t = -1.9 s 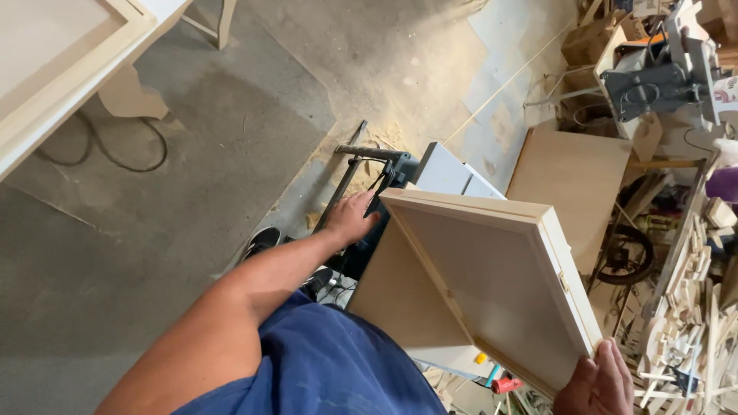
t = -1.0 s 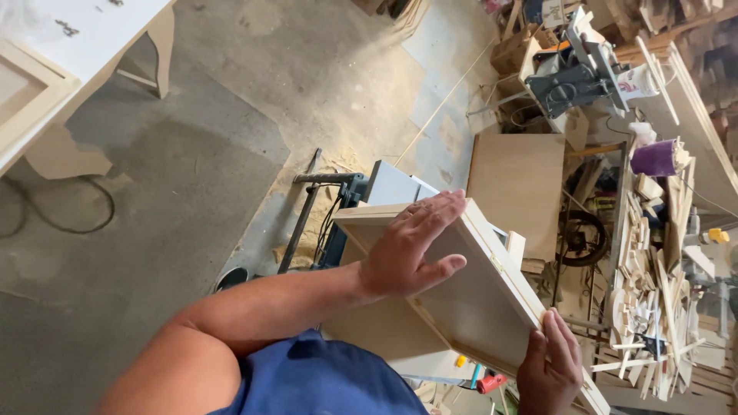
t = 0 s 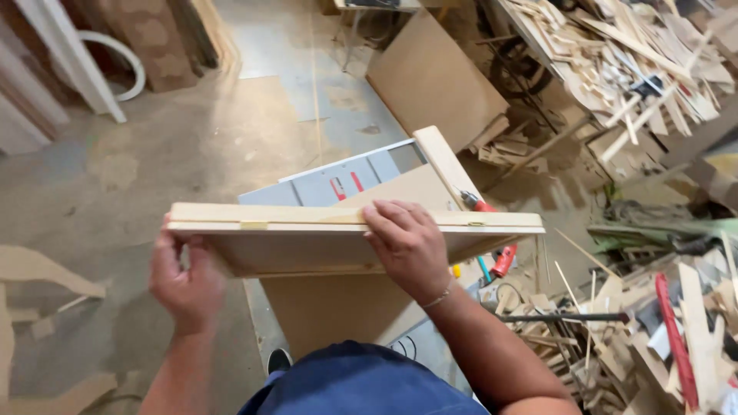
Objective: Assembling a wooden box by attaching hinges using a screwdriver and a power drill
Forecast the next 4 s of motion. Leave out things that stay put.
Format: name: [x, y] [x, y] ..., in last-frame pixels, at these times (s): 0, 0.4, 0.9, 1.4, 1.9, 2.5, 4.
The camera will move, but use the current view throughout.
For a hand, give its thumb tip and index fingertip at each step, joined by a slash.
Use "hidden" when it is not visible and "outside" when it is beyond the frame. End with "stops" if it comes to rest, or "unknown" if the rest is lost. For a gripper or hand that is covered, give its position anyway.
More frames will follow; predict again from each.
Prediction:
shallow wooden box with hinges: [346, 244] [368, 245] [398, 246] [370, 248] [308, 267] [296, 140] [312, 212]
open wooden lid frame: [355, 214] [385, 219] [414, 220] [390, 219] [314, 227] [296, 140] [312, 211]
left hand: [196, 240]/[175, 219] [223, 246]/[180, 228] [323, 277]/[315, 262] [278, 328]/[280, 321] [259, 354]/[264, 346] [225, 312]/[263, 294] [241, 248]/[231, 258]
right hand: [363, 232]/[361, 211] [370, 235]/[369, 217] [376, 232]/[373, 215] [367, 244]/[370, 215] [337, 253]/[358, 237] [398, 171]/[414, 198] [415, 242]/[418, 243]

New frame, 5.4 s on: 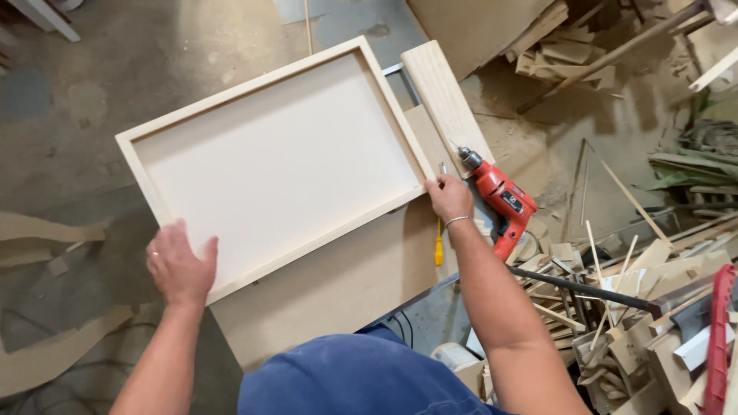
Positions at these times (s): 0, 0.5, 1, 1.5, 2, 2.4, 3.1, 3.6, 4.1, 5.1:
open wooden lid frame: [274, 165] [280, 165] [287, 163] [281, 166] [278, 165] [281, 159] [284, 160] [277, 159] [275, 160] [259, 172]
short wooden plank: [447, 106] [447, 106] [447, 106] [450, 99] [450, 106] [478, 98] [525, 92] [529, 105] [565, 127] [333, 277]
left hand: [216, 245]/[181, 228] [261, 284]/[257, 264] [257, 287]/[257, 266] [251, 291]/[254, 270] [250, 289]/[254, 267] [252, 286]/[257, 264] [254, 283]/[260, 262] [255, 285]/[259, 266] [251, 286]/[254, 267] [256, 294]/[251, 271]
right hand: [426, 182]/[432, 184] [487, 151]/[489, 149] [473, 139]/[479, 144] [445, 129]/[472, 117] [469, 123]/[473, 128] [491, 119]/[491, 128] [526, 114]/[521, 121] [540, 125]/[533, 131] [549, 166]/[549, 165] [343, 299]/[350, 303]

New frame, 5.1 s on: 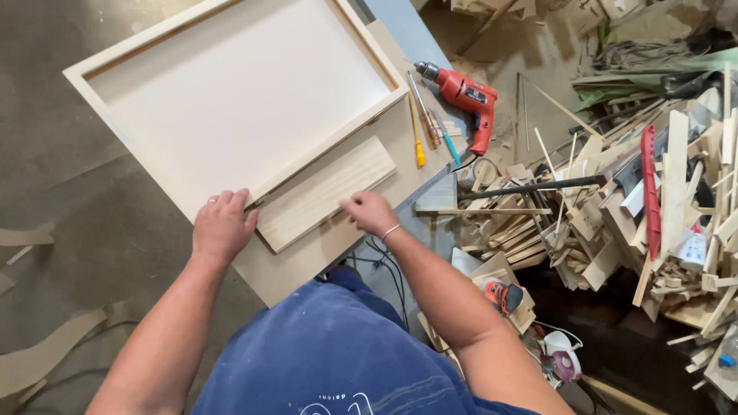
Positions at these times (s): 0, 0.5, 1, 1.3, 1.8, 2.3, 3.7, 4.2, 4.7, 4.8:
shallow wooden box with hinges: [236, 86] [244, 86] [249, 92] [252, 93] [252, 107] stops
open wooden lid frame: [236, 84] [247, 80] [252, 87] [247, 91] [251, 90] [252, 99] [280, 155] [351, 261] [358, 267] [353, 270]
left hand: [256, 215]/[246, 193] [244, 217]/[239, 199] [242, 216]/[236, 202] [233, 223]/[229, 216] [234, 223]/[224, 219] [229, 228]/[223, 225] [162, 274]/[183, 267] [191, 293]/[180, 281] [194, 279]/[187, 268] [195, 277]/[188, 266]
right hand: [343, 202]/[350, 209] [449, 105]/[460, 71] [446, 100]/[456, 66] [446, 96]/[459, 63] [385, 89]/[396, 87] [384, 99]/[393, 82] [426, 112]/[419, 114] [423, 148]/[425, 140] [411, 309]/[399, 289] [416, 360]/[392, 319]

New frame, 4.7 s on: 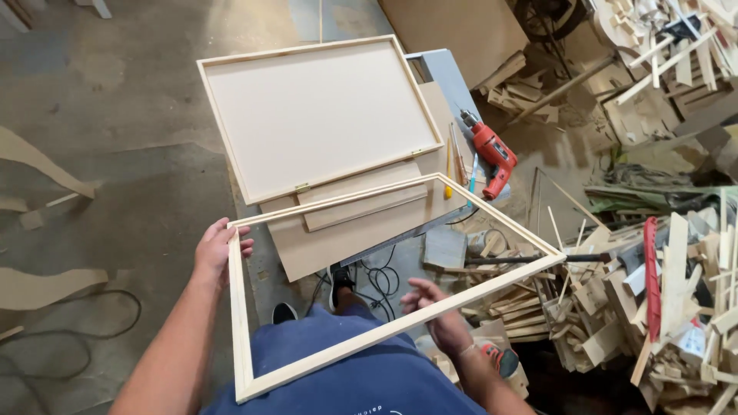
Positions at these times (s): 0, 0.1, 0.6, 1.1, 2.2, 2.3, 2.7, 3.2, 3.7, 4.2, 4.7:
open wooden lid frame: [375, 263] [370, 264] [387, 259] [385, 252] [373, 238] [374, 237] [378, 242] [373, 243] [372, 239] [375, 242] [380, 245]
yellow screwdriver: [449, 175] [449, 175] [449, 175] [449, 175] [449, 175] [449, 175] [449, 175] [456, 184] [461, 150] stops
brown-handled screwdriver: [459, 159] [459, 159] [459, 159] [459, 159] [459, 159] [459, 159] [459, 159] [475, 142] [486, 150] stops
left hand: [235, 228]/[229, 220] [237, 226]/[231, 218] [250, 221]/[242, 215] [296, 227]/[281, 209] [372, 204]/[357, 167] [373, 205]/[355, 170] [377, 210]/[357, 177] [376, 213]/[356, 178] [376, 211]/[357, 177] stops
right hand: [422, 296]/[413, 280] [423, 325]/[405, 293] [436, 309]/[421, 299] [415, 312]/[406, 311] [463, 309]/[460, 313] [472, 284]/[467, 289] [465, 181]/[462, 171] [457, 172]/[458, 172] [462, 160]/[462, 158] [441, 159]/[450, 151] [444, 164]/[447, 167]

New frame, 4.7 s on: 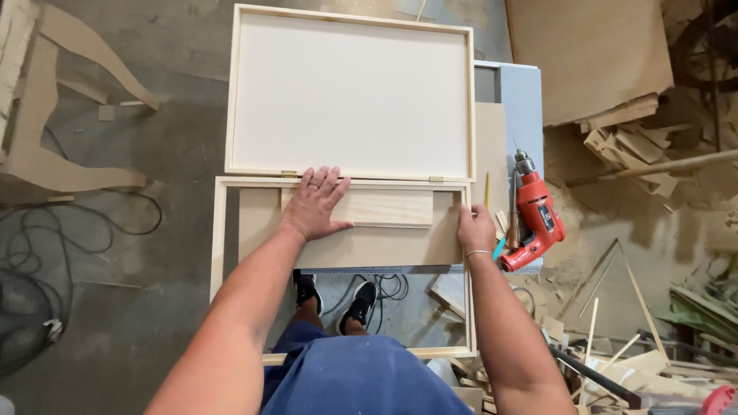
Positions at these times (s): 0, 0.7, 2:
open wooden lid frame: [344, 267] [340, 246] [332, 258]
left hand: [352, 229]/[348, 180] [355, 201]/[350, 157] [351, 222]/[341, 182]
right hand: [461, 205]/[467, 208] [459, 196]/[469, 200] [447, 305]/[469, 293]

